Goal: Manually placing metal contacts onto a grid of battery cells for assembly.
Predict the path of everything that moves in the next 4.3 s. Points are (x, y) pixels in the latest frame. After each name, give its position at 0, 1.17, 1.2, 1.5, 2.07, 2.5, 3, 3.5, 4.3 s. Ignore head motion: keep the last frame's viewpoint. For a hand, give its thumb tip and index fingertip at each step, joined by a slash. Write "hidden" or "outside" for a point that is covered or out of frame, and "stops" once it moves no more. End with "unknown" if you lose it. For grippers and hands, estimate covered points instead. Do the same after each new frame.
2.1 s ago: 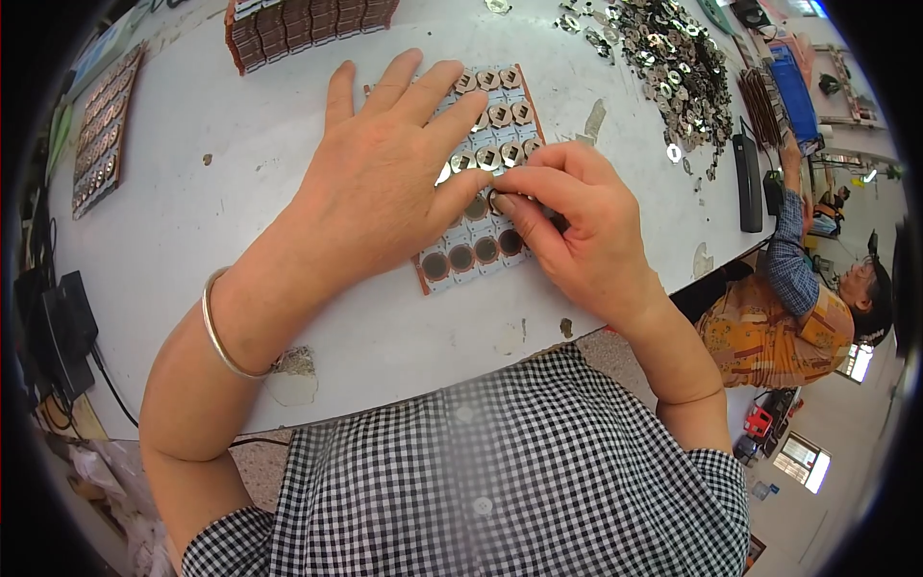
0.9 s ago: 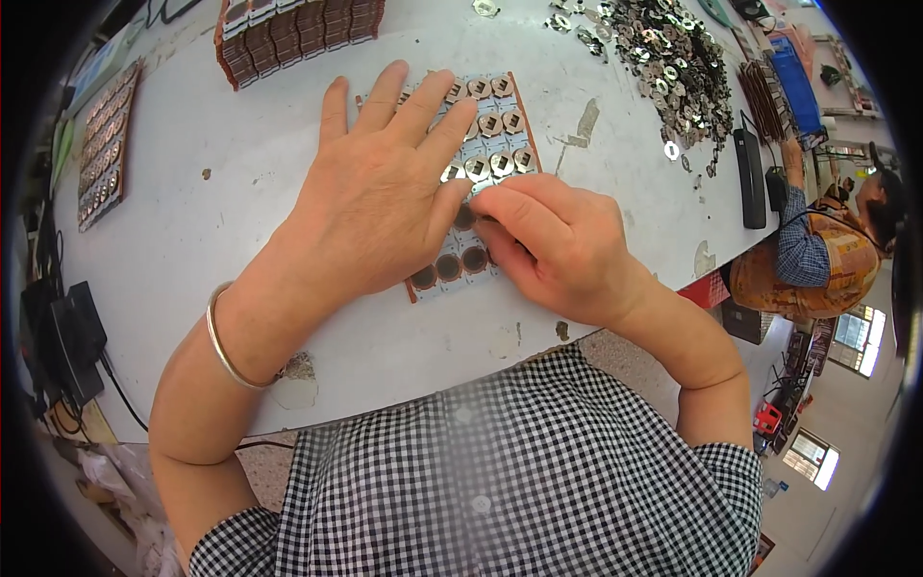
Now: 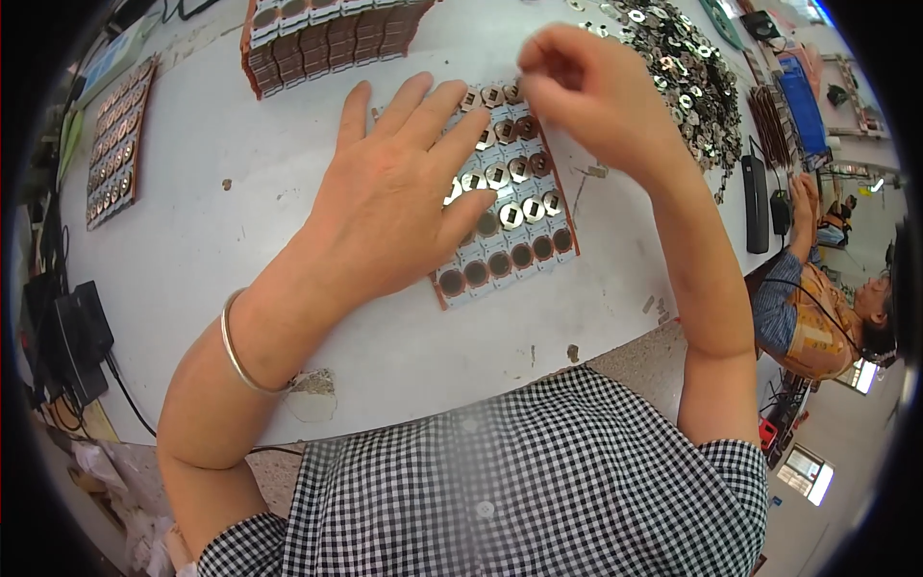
blue battery cell grid board: (483, 185) (483, 185) (483, 185) (483, 185) (483, 185) (483, 185) (483, 185) (480, 239) (492, 249)
round silver metal contact: (525, 76) (482, 227) stops
left hand: (465, 186)/(477, 109) (455, 175)/(471, 107) (457, 175)/(472, 107) (453, 176)/(469, 109) (451, 180)/(470, 108) (437, 214)/(464, 139) (440, 214)/(467, 145) (445, 248)/(487, 178) (460, 261)/(504, 188)
right hand: (523, 85)/(516, 72) (496, 232)/(477, 210) (497, 233)/(477, 210) (513, 196)/(496, 164) (620, 72)/(620, 47) (541, 35)/outside (561, 18)/(566, 17) (606, 21)/(590, 32) (584, 141)/(574, 121)

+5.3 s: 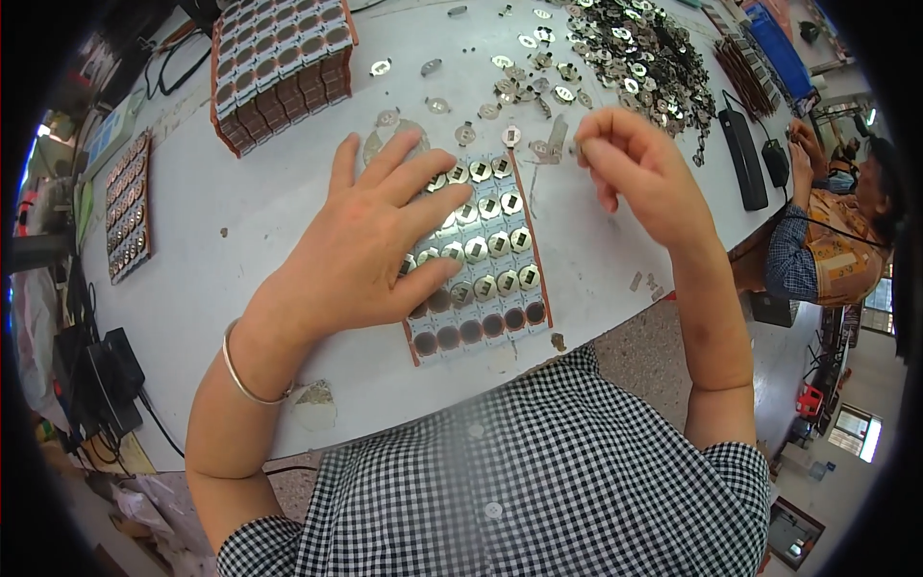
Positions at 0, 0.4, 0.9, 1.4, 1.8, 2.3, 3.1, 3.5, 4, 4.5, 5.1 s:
round silver metal contact: (583, 154) (493, 274) (457, 290) (455, 294) (455, 293) (439, 301) stops
round silver metal contact: hidden hidden hidden hidden hidden (539, 161) (481, 274) (442, 299) (441, 305) (440, 308) (415, 308)
left hand: (440, 264)/(465, 191) (447, 251)/(457, 178) (451, 244)/(462, 180) (450, 225)/(457, 184) (450, 232)/(457, 184) (447, 234)/(455, 186) (444, 228)/(450, 173) (441, 220)/(437, 158) (442, 217)/(429, 155) (443, 217)/(431, 156) (436, 239)/(432, 182)
right hand: (583, 147)/(575, 149) (513, 276)/(502, 268) (481, 286)/(468, 277) (473, 298)/(455, 281) (476, 310)/(450, 290) (554, 171)/(531, 149) (504, 271)/(488, 260) (459, 296)/(449, 291) (454, 307)/(441, 293) (445, 321)/(432, 300) (478, 238)/(460, 206)

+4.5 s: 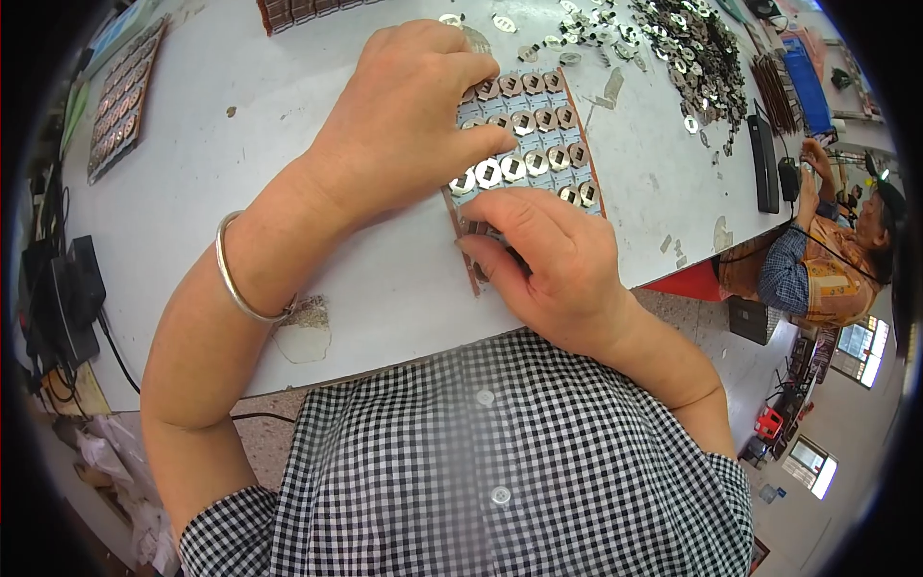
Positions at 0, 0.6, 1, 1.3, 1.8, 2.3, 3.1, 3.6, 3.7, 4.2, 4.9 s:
round silver metal contact: (473, 226) (453, 219) stops
round silver metal contact: hidden (578, 60) (578, 60) (583, 66) (587, 231) (582, 235) stops
round silver metal contact: hidden (529, 53) (529, 53) (529, 53) (529, 53) (529, 53) (529, 53) (529, 53) (529, 53) (513, 51) (590, 98)
left hand: (487, 134)/(485, 69) (475, 154)/(483, 95) (469, 159)/(487, 93) (469, 158)/(488, 90) (455, 135)/(465, 69) (455, 131)/(461, 67) (454, 130)/(461, 67) (457, 129)/(461, 64) (454, 134)/(463, 68) (453, 145)/(466, 76) (459, 138)/(468, 75)
right hand: (473, 244)/(470, 213) (528, 157)/(519, 116) (591, 61)/(585, 44) (579, 75)/(567, 55) (582, 239)/(580, 226) (577, 248)/(582, 231) (573, 251)/(580, 209) (570, 250)/(574, 220) (571, 254)/(572, 221) (523, 52)/(513, 36) (623, 120)/(610, 93)

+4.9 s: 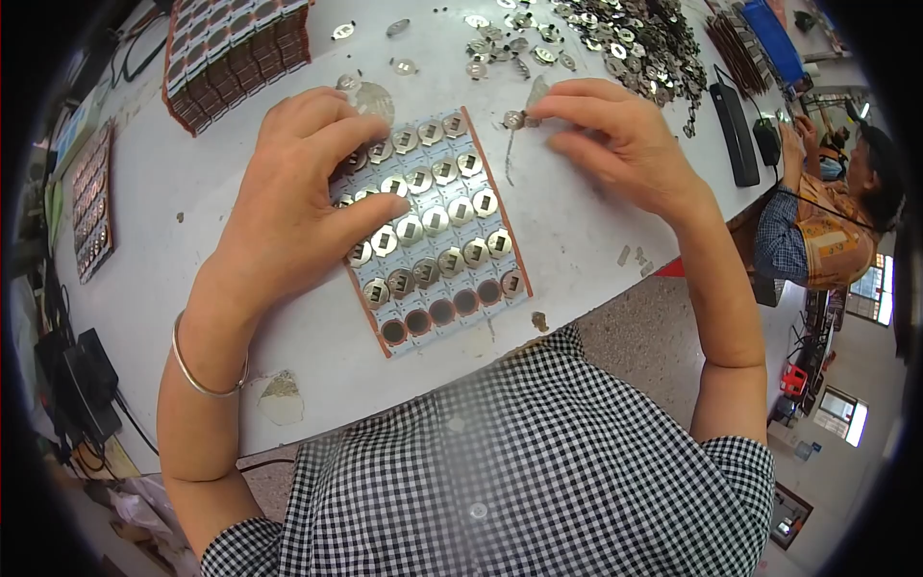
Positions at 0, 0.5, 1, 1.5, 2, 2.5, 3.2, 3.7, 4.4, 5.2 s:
blue battery cell grid board: (423, 226) (423, 226) (417, 204) (416, 196) (417, 196) (417, 196) (405, 211) stops
round silver metal contact: (513, 120) (528, 104) (509, 242) (495, 250) (490, 247) (486, 250) (478, 268) stops
round silver metal contact: hidden hidden hidden hidden hidden hidden (501, 83) (505, 103) (507, 193) (462, 270)
left hand: (381, 200)/(376, 134) (380, 198)/(372, 130) (406, 199)/(417, 119) (419, 240)/(437, 147) unknown
right hand: (559, 132)/(538, 106) (532, 112)/(528, 96) (532, 232)/(516, 214) (511, 242)/(495, 228) (504, 251)/(489, 230) (508, 265)/(477, 245) (543, 69)/(537, 56) (504, 99)/(509, 87) (523, 200)/(503, 182) (475, 270)/(461, 259)

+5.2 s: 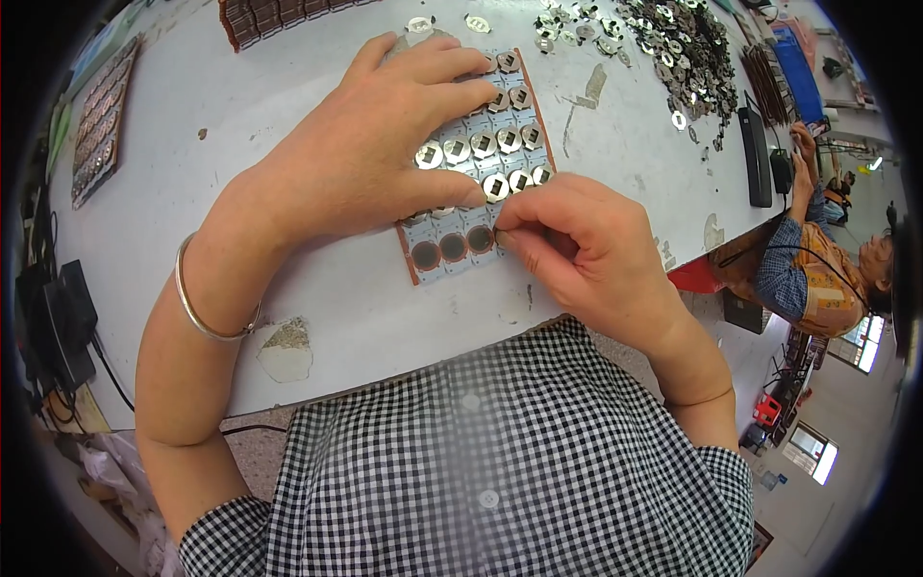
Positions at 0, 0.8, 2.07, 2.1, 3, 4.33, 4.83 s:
round silver metal contact: hidden hidden (556, 102) (552, 129) (490, 231) (484, 243) (484, 243)
round silver metal contact: hidden hidden hidden hidden hidden (538, 45) (561, 63)
right hand: (517, 234)/(507, 220) (502, 247)/(503, 216) (563, 103)/(549, 83) (560, 128)/(543, 109) (508, 237)/(487, 216) (605, 59)/(576, 40) (601, 59)/(566, 49)

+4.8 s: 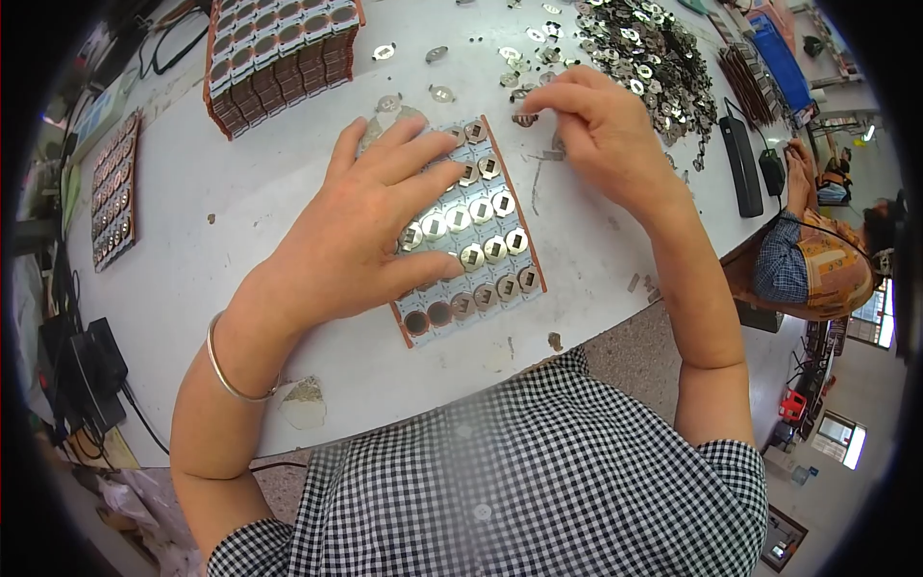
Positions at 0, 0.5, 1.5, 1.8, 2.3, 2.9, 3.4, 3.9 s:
round silver metal contact: hidden (548, 79) (582, 156) (596, 161) (613, 163) (521, 263) (457, 306) (453, 302)
right hand: (565, 104)/(530, 99) (561, 89)/(553, 68) (591, 148)/(577, 146) (601, 157)/(598, 147) (619, 164)/(615, 151) (534, 267)/(525, 250) (473, 305)/(454, 298) (468, 309)/(448, 298)

